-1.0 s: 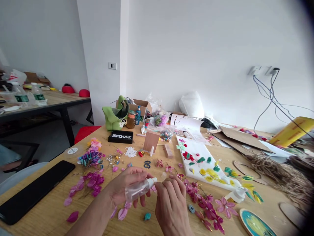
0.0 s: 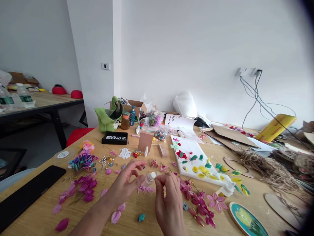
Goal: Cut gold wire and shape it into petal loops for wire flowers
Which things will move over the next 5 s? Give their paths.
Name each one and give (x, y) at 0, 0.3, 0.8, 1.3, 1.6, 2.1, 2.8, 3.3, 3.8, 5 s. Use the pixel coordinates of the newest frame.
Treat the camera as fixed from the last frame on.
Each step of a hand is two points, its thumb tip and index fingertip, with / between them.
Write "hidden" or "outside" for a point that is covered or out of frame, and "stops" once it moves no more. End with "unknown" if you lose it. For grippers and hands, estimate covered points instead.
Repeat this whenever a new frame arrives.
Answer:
small clear bottle with white nozzle: (148, 181) (143, 182) (141, 171) (139, 185) (139, 195) (143, 180) (144, 179) (144, 176) (144, 181) (144, 179)
piece of gold wire: (154, 180) (145, 186) (143, 185) (150, 181) (148, 181) (150, 178) (151, 177) (152, 175) (153, 193) (155, 191)
left hand: (146, 174)/(146, 168) (138, 163)/(143, 194) (147, 175)/(143, 178) (139, 170)/(147, 175) (148, 182)/(149, 184) (151, 177)/(154, 176) (149, 178)/(153, 175) (148, 176)/(151, 172) (146, 180)/(150, 179) (150, 178)/(153, 180)
right hand: (160, 181)/(157, 188) (154, 191)/(144, 191) (152, 187)/(145, 192) (158, 184)/(150, 187) (156, 184)/(149, 188) (156, 180)/(152, 183) (153, 178)/(150, 184) (156, 178)/(152, 180) (162, 176)/(159, 185) (152, 179)/(154, 193)

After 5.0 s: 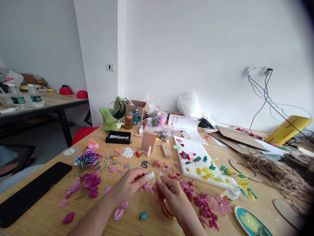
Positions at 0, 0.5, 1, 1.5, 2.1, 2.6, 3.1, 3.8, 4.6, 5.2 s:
piece of gold wire: (157, 190) (161, 202) (160, 193) (160, 195) (158, 195) (159, 188) (158, 191) (154, 188) (154, 186) (152, 186)
left hand: (152, 177)/(156, 179) (152, 180)/(156, 183) (151, 177)/(155, 178) (152, 176)/(152, 183) (150, 174)/(151, 179) (151, 173)/(153, 179) (154, 179)/(154, 182) (155, 187)/(153, 182) (154, 185)/(155, 182) (155, 190)/(152, 176)
right hand: (155, 179)/(156, 192) (154, 182)/(153, 188) (153, 179)/(153, 191) (151, 182)/(154, 194) (151, 182)/(154, 197) (157, 175)/(153, 187) (154, 182)/(156, 189) (152, 183)/(153, 183) (153, 180)/(155, 184) (152, 180)/(154, 181)

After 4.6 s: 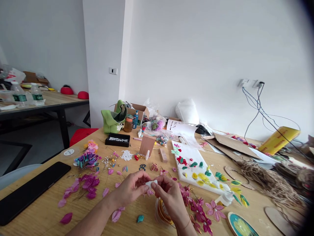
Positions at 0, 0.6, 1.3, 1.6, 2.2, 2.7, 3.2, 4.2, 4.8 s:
small clear bottle with white nozzle: (149, 185) (144, 183) (144, 183) (144, 183) (142, 182) (135, 173) (137, 175) (142, 177) (140, 175)
piece of gold wire: (153, 188) (151, 188) (147, 202) (145, 200) (146, 192) (147, 178) (146, 179) (154, 172) (153, 173)
left hand: (152, 187)/(153, 185) (153, 192)/(150, 179) (155, 193)/(151, 182) (153, 192)/(150, 182) (151, 187)/(149, 182) (145, 176)/(142, 172) (147, 180)/(143, 176) (149, 178)/(150, 168) (147, 176)/(148, 165)
right hand: (152, 182)/(153, 187) (151, 182)/(152, 183) (155, 177)/(159, 183) (155, 178)/(158, 183) (155, 180)/(158, 183) (157, 179)/(160, 180) (150, 182)/(147, 180) (160, 175)/(158, 177) (159, 176)/(156, 179)

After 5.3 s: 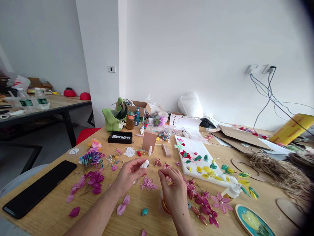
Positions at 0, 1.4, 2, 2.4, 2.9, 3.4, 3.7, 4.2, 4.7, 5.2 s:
small clear bottle with white nozzle: (143, 168) (140, 166) (144, 169) (146, 173) (146, 173) (147, 172) (144, 170) (145, 172) (147, 173) (147, 176)
piece of gold wire: (154, 168) (152, 169) (156, 176) (150, 176) (151, 177) (150, 177) (156, 178) (155, 191) (155, 197) (158, 194)
left hand: (147, 169)/(147, 161) (147, 166)/(146, 161) (149, 172)/(151, 165) (149, 174)/(153, 167) (152, 176)/(153, 167) (151, 173)/(151, 167) (148, 169)/(149, 166) (148, 169)/(150, 170) (150, 171)/(152, 173) (152, 172)/(153, 177)
right hand: (161, 171)/(158, 175) (174, 165)/(158, 172) (159, 169)/(154, 175) (149, 176)/(151, 182) (152, 176)/(153, 183) (151, 178)/(152, 185) (163, 168)/(159, 168) (153, 176)/(150, 183) (147, 181)/(147, 182) (148, 178)/(149, 185)

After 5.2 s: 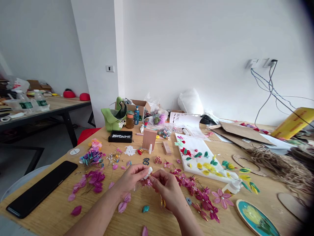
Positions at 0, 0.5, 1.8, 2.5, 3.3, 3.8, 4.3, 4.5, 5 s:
small clear bottle with white nozzle: (147, 174) (147, 174) (139, 166) (138, 167) (144, 169) (146, 177) (146, 179) (147, 177) (146, 174)
piece of gold wire: (158, 191) (159, 193) (151, 172) (150, 170) (151, 173) (151, 178) (152, 179) (152, 179) (157, 196)
left hand: (152, 169)/(153, 175) (153, 173)/(151, 179) (145, 160)/(143, 166) (144, 160)/(142, 166) (149, 167)/(149, 169) (152, 171)/(154, 171) (153, 174)/(154, 179) (154, 174)/(154, 178) (151, 173)/(151, 178)
right hand: (148, 176)/(150, 183) (148, 177)/(151, 186) (150, 175)/(148, 176) (155, 171)/(153, 174) (156, 169)/(152, 176) (151, 175)/(153, 179) (150, 178)/(154, 182) (149, 177)/(153, 183) (158, 169)/(153, 181)

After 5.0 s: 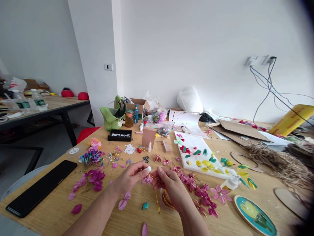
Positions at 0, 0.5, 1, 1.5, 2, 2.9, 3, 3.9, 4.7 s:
piece of gold wire: (156, 193) (156, 184) (152, 175) (151, 175) (152, 176) (157, 185) (157, 185) (151, 176) (151, 176)
left hand: (151, 170)/(150, 175) (148, 166)/(149, 167) (151, 171)/(152, 172) (152, 170)/(153, 175) (149, 167)/(153, 169) (153, 170)/(154, 176) (153, 170)/(154, 176) (152, 170)/(152, 176) (152, 171)/(153, 173)
right hand: (157, 166)/(152, 178) (156, 168)/(153, 167) (150, 173)/(151, 175) (152, 173)/(151, 180) (153, 174)/(153, 182) (157, 166)/(149, 182) (157, 166)/(149, 182) (149, 174)/(149, 180) (153, 174)/(153, 182)

